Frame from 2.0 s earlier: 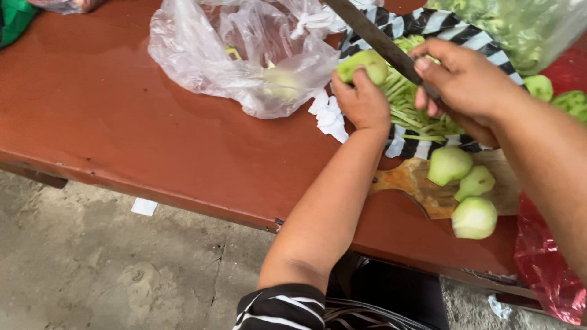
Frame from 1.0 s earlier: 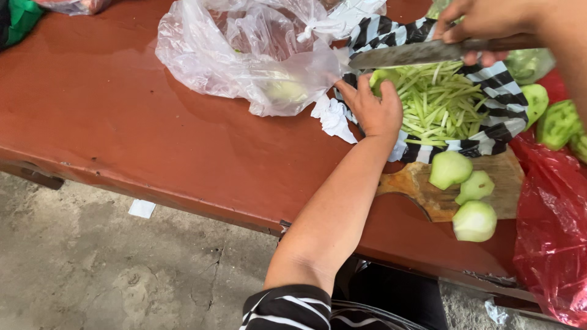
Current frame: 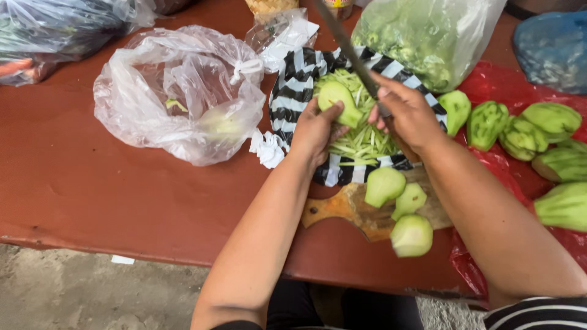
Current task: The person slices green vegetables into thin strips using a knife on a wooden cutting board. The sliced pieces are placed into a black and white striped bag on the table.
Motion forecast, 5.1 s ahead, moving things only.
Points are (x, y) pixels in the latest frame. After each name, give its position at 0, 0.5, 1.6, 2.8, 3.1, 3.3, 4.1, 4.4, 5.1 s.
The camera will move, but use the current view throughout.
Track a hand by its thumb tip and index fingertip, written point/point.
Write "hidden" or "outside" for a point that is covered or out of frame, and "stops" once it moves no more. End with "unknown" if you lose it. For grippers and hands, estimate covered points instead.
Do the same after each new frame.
long knife with wooden handle: (365, 78) (338, 98) (334, 101) (354, 97) (334, 103) (333, 102) (333, 106) (332, 104) (341, 98)
peeled green chayote slice: (338, 101) (338, 106) (333, 112) (343, 118) (328, 108) (330, 109) (320, 104) (327, 108) (348, 123)
left hand: (341, 102)/(336, 93) (333, 107)/(327, 92) (332, 110)/(325, 93) (344, 116)/(336, 99) (326, 107)/(316, 91) (329, 108)/(320, 93) (319, 103)/(305, 86) (326, 106)/(317, 90) (348, 120)/(340, 102)
right hand: (380, 93)/(368, 73) (366, 126)/(356, 103) (363, 128)/(350, 106) (370, 121)/(359, 99) (362, 133)/(348, 108) (360, 133)/(347, 107) (360, 135)/(345, 112) (360, 134)/(345, 109) (365, 125)/(353, 98)

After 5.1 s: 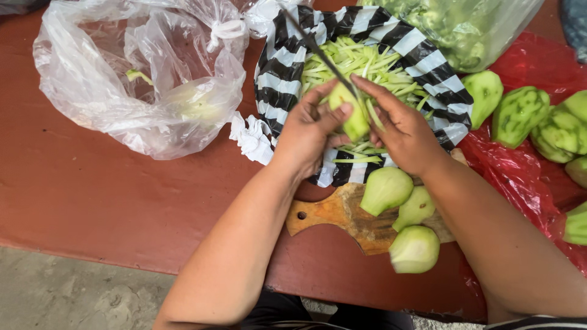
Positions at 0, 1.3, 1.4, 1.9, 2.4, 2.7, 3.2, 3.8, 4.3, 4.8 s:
long knife with wooden handle: (341, 78) (358, 76) (348, 78) (337, 88) (356, 72) (338, 86) (338, 84) (338, 86) (336, 82) (348, 85)
peeled green chayote slice: (349, 110) (363, 117) (343, 99) (319, 84) (363, 119) (315, 81) (332, 92) (315, 80) (333, 92) (334, 89)
left hand: (348, 107)/(341, 81) (361, 121)/(354, 85) (341, 106)/(324, 73) (318, 89)/(299, 64) (363, 125)/(354, 90) (312, 84)/(292, 56) (330, 97)/(314, 68) (311, 84)/(294, 64) (330, 97)/(317, 72) (329, 99)/(316, 70)
right hand: (370, 114)/(357, 79) (375, 115)/(362, 80) (374, 117)/(360, 84) (368, 126)/(350, 93) (374, 111)/(359, 82) (370, 125)/(352, 96) (368, 124)/(351, 91) (372, 125)/(353, 97) (369, 123)/(351, 93) (379, 115)/(358, 91)

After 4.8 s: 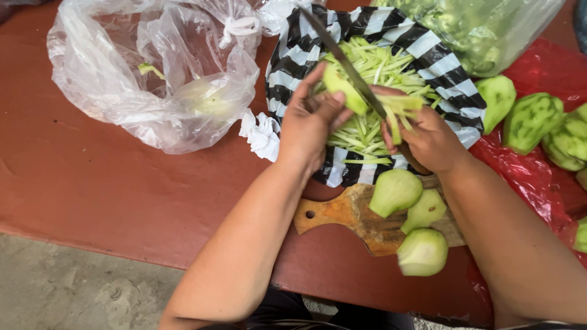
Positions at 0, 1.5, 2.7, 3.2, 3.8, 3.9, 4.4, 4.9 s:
long knife with wooden handle: (360, 84) (352, 88) (352, 87) (350, 89) (350, 87) (349, 88) (350, 85) (386, 82)
peeled green chayote slice: (345, 88) (331, 82) (334, 88) (331, 87) (351, 97) (351, 98) (362, 105) (373, 114)
left hand: (340, 97)/(327, 68) (324, 87)/(309, 75) (327, 89)/(313, 82) (322, 89)/(310, 84) (342, 98)/(332, 91) (342, 98)/(331, 92) (344, 98)/(344, 92) (355, 99)/(361, 87)
right hand: (390, 115)/(369, 91) (385, 124)/(366, 99) (386, 127)/(368, 95) (385, 129)/(366, 97) (382, 127)/(366, 96) (382, 127)/(365, 95) (384, 123)/(365, 93) (401, 100)/(390, 89)

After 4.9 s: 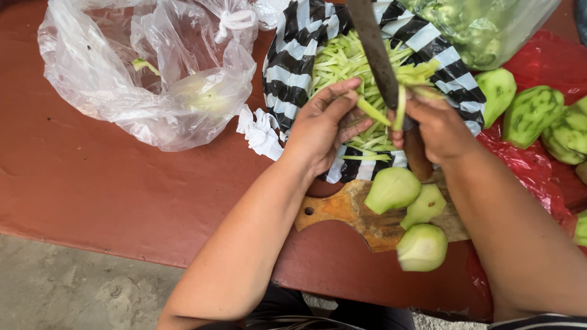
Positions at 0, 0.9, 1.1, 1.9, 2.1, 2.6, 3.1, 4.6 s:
long knife with wooden handle: (385, 78) (355, 80) (354, 80) (354, 79) (355, 79) (349, 77) (390, 64) (408, 53)
peeled green chayote slice: (371, 110) (342, 87) (342, 87) (365, 101) (369, 103) (374, 117) hidden hidden
left hand: (354, 96)/(360, 83) (333, 87)/(326, 72) (335, 89)/(328, 72) (349, 96)/(354, 83) (354, 98)/(359, 86) (362, 108)/(363, 85) (341, 94)/(339, 64) (381, 206)/(389, 166)
right hand: (400, 96)/(389, 85) (391, 113)/(369, 94) (390, 113)/(369, 94) (388, 115)/(367, 91) (387, 113)/(366, 90) (378, 107)/(367, 90) (397, 59)/(411, 27) (409, 70)/(408, 47)

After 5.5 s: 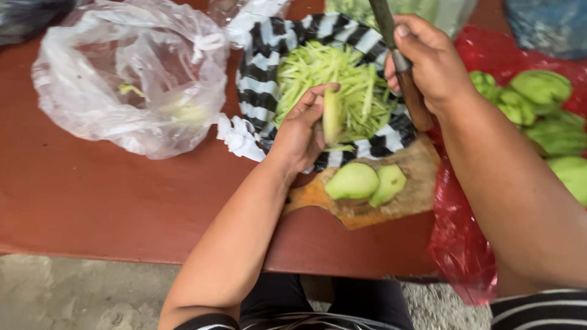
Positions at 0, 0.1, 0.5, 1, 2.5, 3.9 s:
long knife with wooden handle: (393, 44) (382, 44) (348, 69) (378, 59) (357, 65) (357, 65)
pale round chayote slice: (331, 116) (305, 113) (321, 121) (325, 87) (328, 87) (330, 87)
left hand: (327, 101)/(334, 89) (315, 99)/(325, 84) (330, 107)/(354, 99) (326, 101)/(328, 94) (339, 110)/(334, 102) (335, 107)/(335, 103)
right hand: (400, 31)/(385, 22) (391, 42)/(378, 33) (342, 112)/(348, 62) (350, 93)/(362, 55) (349, 105)/(348, 89) (349, 102)/(347, 92)

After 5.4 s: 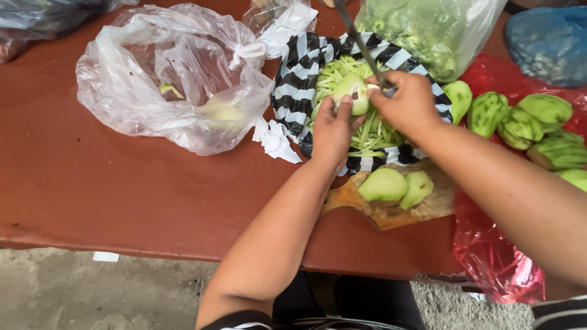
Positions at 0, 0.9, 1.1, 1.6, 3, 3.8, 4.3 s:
long knife with wooden handle: (369, 57) (361, 56) (367, 45) (235, 26) (389, 59) (363, 97) (377, 92)
pale round chayote slice: (351, 94) (350, 93) (345, 89) hidden (353, 99) (350, 106) (370, 125)
small white chayote seed: hidden hidden (363, 72) (235, 53) hidden hidden hidden
left hand: (344, 97)/(349, 92) (345, 95)/(347, 95) (337, 93)/(338, 91) (365, 97)/(351, 86) (347, 96)/(338, 95) (348, 104)/(337, 92) (365, 119)/(362, 105)
right hand: (369, 92)/(369, 80) (362, 88)/(364, 77) (362, 75)/(362, 70) (240, 50)/(237, 35) (394, 97)/(398, 63) (391, 127)/(379, 106) (396, 119)/(386, 96)

